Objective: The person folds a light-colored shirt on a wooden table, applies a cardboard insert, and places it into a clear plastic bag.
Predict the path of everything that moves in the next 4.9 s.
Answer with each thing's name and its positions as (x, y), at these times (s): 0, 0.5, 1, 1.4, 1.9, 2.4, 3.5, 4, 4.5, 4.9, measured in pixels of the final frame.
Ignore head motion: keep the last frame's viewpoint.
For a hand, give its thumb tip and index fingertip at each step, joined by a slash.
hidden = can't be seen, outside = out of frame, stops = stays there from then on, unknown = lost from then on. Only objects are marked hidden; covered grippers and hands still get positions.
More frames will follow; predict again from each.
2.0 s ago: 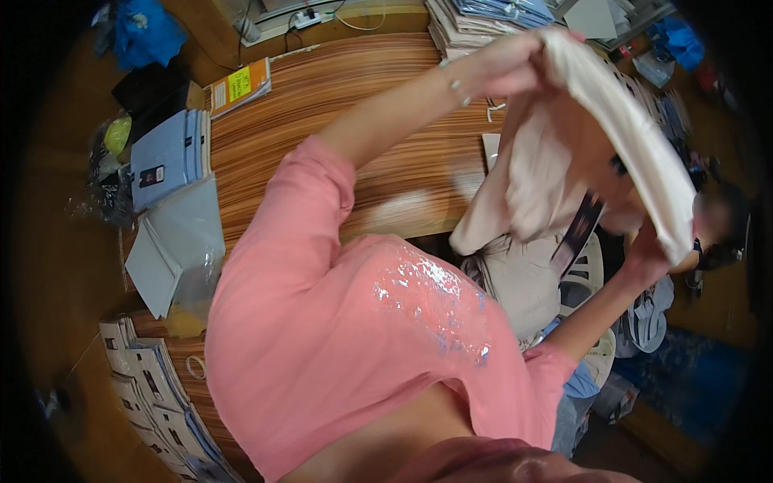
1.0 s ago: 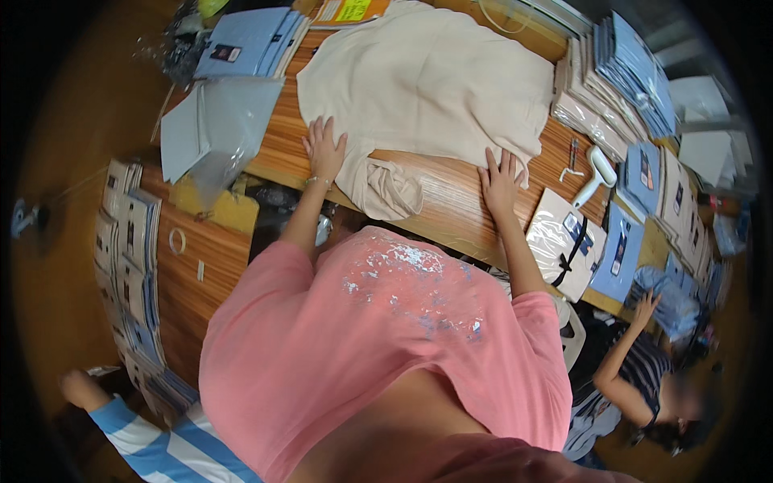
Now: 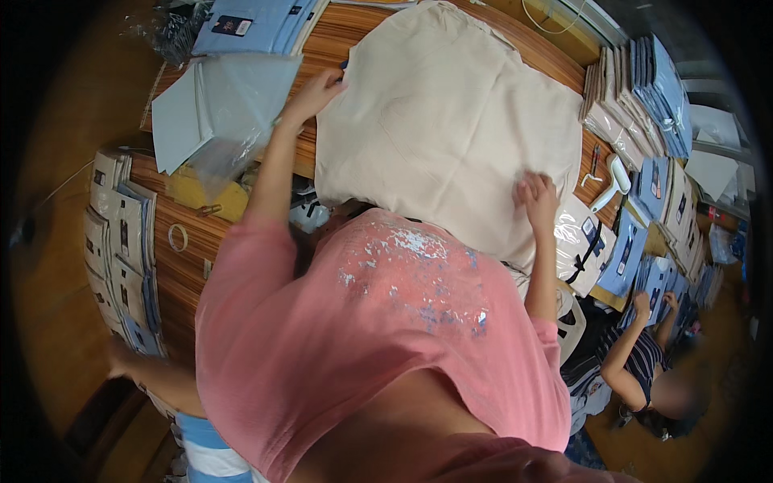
cream long-sleeved shirt: (447, 130) (426, 98) (452, 105) (455, 118) (460, 128) (460, 134) (452, 109) (454, 102) (411, 105) (411, 105)
left hand: (346, 85)/(333, 74) (347, 28)/(336, 21) (379, 51)/(375, 30) (321, 137)/(307, 132) (327, 197)/(326, 171) (303, 150)/(286, 138) (354, 37)/(343, 21) (354, 19)/(346, 11) (325, 75)/(320, 54) (206, 133)/(197, 133)
right hand: (522, 185)/(528, 172) (483, 190)/(503, 173) (540, 111)/(552, 96) (533, 186)/(549, 171) (533, 182)/(548, 168) (532, 182)/(548, 167) (547, 154)/(564, 147) (549, 113)/(565, 102) (537, 164)/(563, 155) (513, 158)/(526, 141)

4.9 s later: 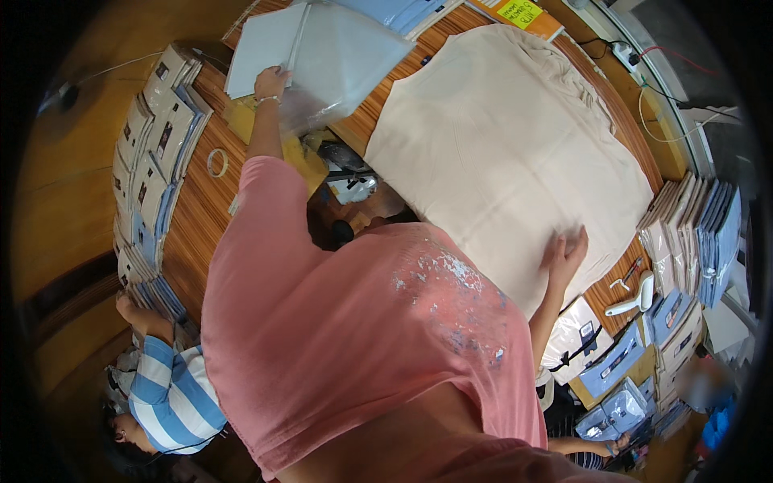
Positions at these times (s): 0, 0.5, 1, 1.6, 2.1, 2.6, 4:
cream long-sleeved shirt: (507, 163) (507, 163) (507, 163) (507, 163) (507, 163) (507, 163) (525, 209)
cardboard insert sheet: (262, 52) (457, 122) (500, 146) (480, 105) (477, 107) (475, 105) (445, 100)
left hand: (287, 72)/(278, 68) (357, 86)/(356, 91) (417, 115)/(417, 94) (443, 136)/(453, 106) (447, 141)/(456, 118) (442, 140)/(450, 116) (376, 161)/(386, 164)
right hand: (564, 236)/(582, 226) (527, 162)/(561, 136) (532, 197)/(533, 188) (497, 155)/(503, 145) (505, 161)/(516, 143) (500, 161)/(510, 144) (527, 321)/(513, 315)

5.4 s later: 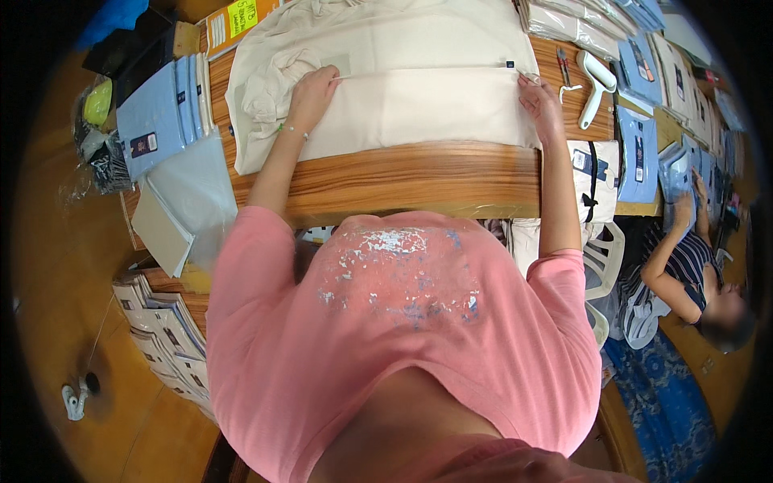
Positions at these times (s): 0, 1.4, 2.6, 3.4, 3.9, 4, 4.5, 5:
cream long-sleeved shirt: (399, 78) (341, 134) (371, 145) (376, 144) (384, 111) (387, 117) (389, 165) (406, 160)
left hand: (338, 81)/(335, 77) (266, 152)/(261, 146) (274, 176)/(294, 165) (248, 211)/(261, 207) (286, 47)/(271, 44) (280, 47)/(269, 46) (306, 176)/(281, 161) (356, 186)/(353, 171)
right hand: (530, 82)/(527, 77) (290, 151)/(281, 133) (444, 161)/(449, 144) (459, 171)/(463, 153) (506, 39)/(497, 26) (512, 45)/(510, 36) (544, 175)/(533, 163) (543, 151)/(535, 140)

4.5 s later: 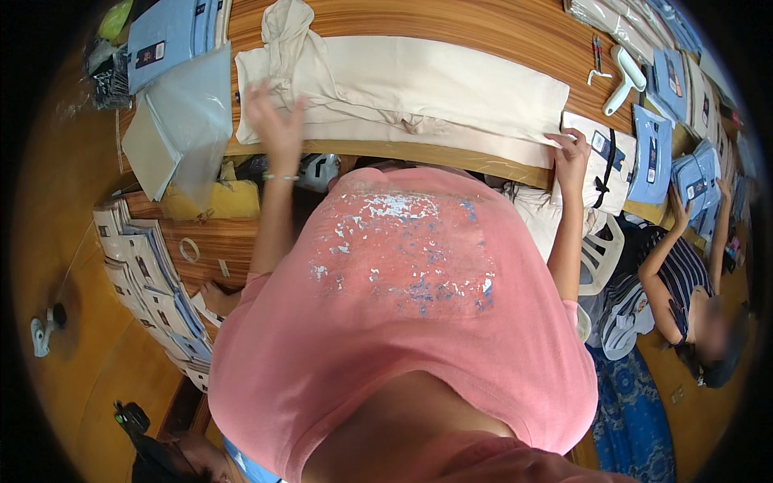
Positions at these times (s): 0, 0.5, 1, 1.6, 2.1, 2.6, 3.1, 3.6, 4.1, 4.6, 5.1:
cream long-sleeved shirt: (405, 94) (418, 95) (394, 93) (348, 81) (384, 94) (402, 93) (410, 97) (404, 98) (375, 94) (380, 95) (382, 93)
left hand: (312, 98)/(289, 80) (363, 119)/(362, 102) (362, 121)/(368, 105) (304, 48)/(321, 70) (295, 73)/(285, 64) (343, 70)/(322, 37) (454, 105)/(461, 78) (452, 104)/(457, 78) (433, 93)/(423, 73) (459, 103)/(473, 83) (472, 129)/(475, 98)
right hand: (559, 147)/(551, 133) (562, 125)/(556, 113) (438, 25)/(421, 11) (301, 161)/(305, 152) (489, 93)/(493, 80) (545, 113)/(553, 107) (532, 129)/(553, 122) (538, 117)/(540, 103) (492, 113)/(489, 98) (486, 114)/(488, 109) (506, 102)/(496, 88)

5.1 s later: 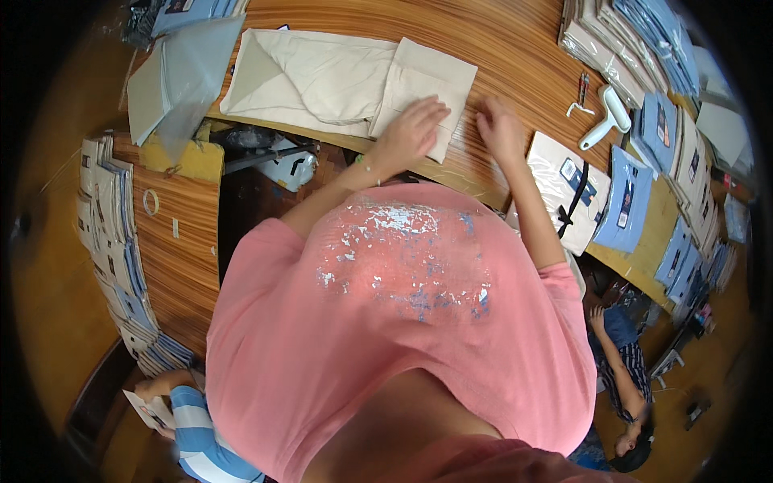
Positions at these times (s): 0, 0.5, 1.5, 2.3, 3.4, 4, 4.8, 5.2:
cream long-sleeved shirt: (356, 85) (335, 79) (400, 88) (401, 87) (401, 84) (399, 80) (399, 85) (387, 77)
cardboard insert sheet: (251, 70) (251, 70) (375, 32) hidden hidden hidden hidden hidden
left hand: (436, 137)/(445, 106) (421, 135)/(415, 105) (341, 66)/(341, 57) (335, 55)/(336, 55) (328, 47)/(332, 53) (325, 40)/(325, 47) (315, 29)/(312, 25) (394, 74)/(410, 55)
right hand: (478, 118)/(470, 103) (457, 88)/(433, 83) (426, 40)/(429, 47) (430, 32)/(427, 27) (426, 30)/(429, 13) (426, 31)/(428, 13) (427, 35)/(429, 17) (438, 33)/(440, 20)

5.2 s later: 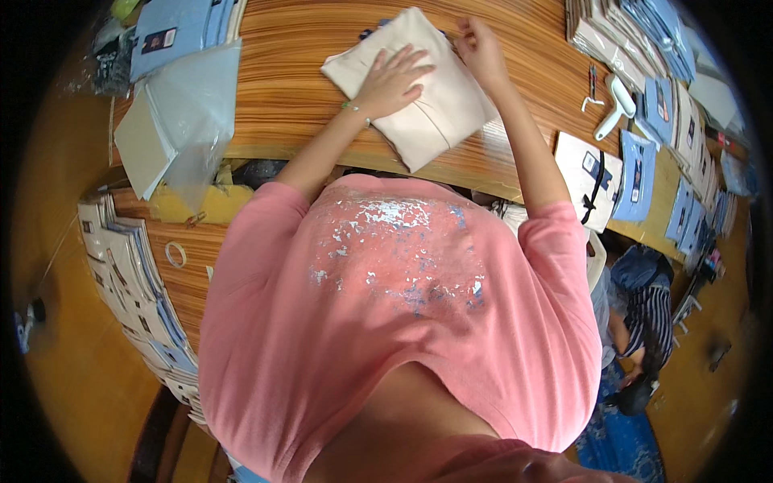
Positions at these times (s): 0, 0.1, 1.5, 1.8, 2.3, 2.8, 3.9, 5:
cream long-sleeved shirt: (413, 91) (406, 85) (406, 80) (469, 49) (448, 115) stops
left hand: (422, 87)/(435, 67) (413, 86)/(426, 60) (347, 60)/(343, 58) (392, 41)/(397, 20) (379, 138)/(380, 132) (393, 131)/(390, 119) (421, 135)/(421, 128) (274, 78)/(271, 73)
right hand: (460, 42)/(460, 28) (463, 100)/(462, 92) (421, 27)/(426, 28) (539, 56)/(535, 43) (488, 172)/(490, 162) (496, 151)/(493, 145) (448, 136)/(449, 130) (479, 301)/(473, 245)

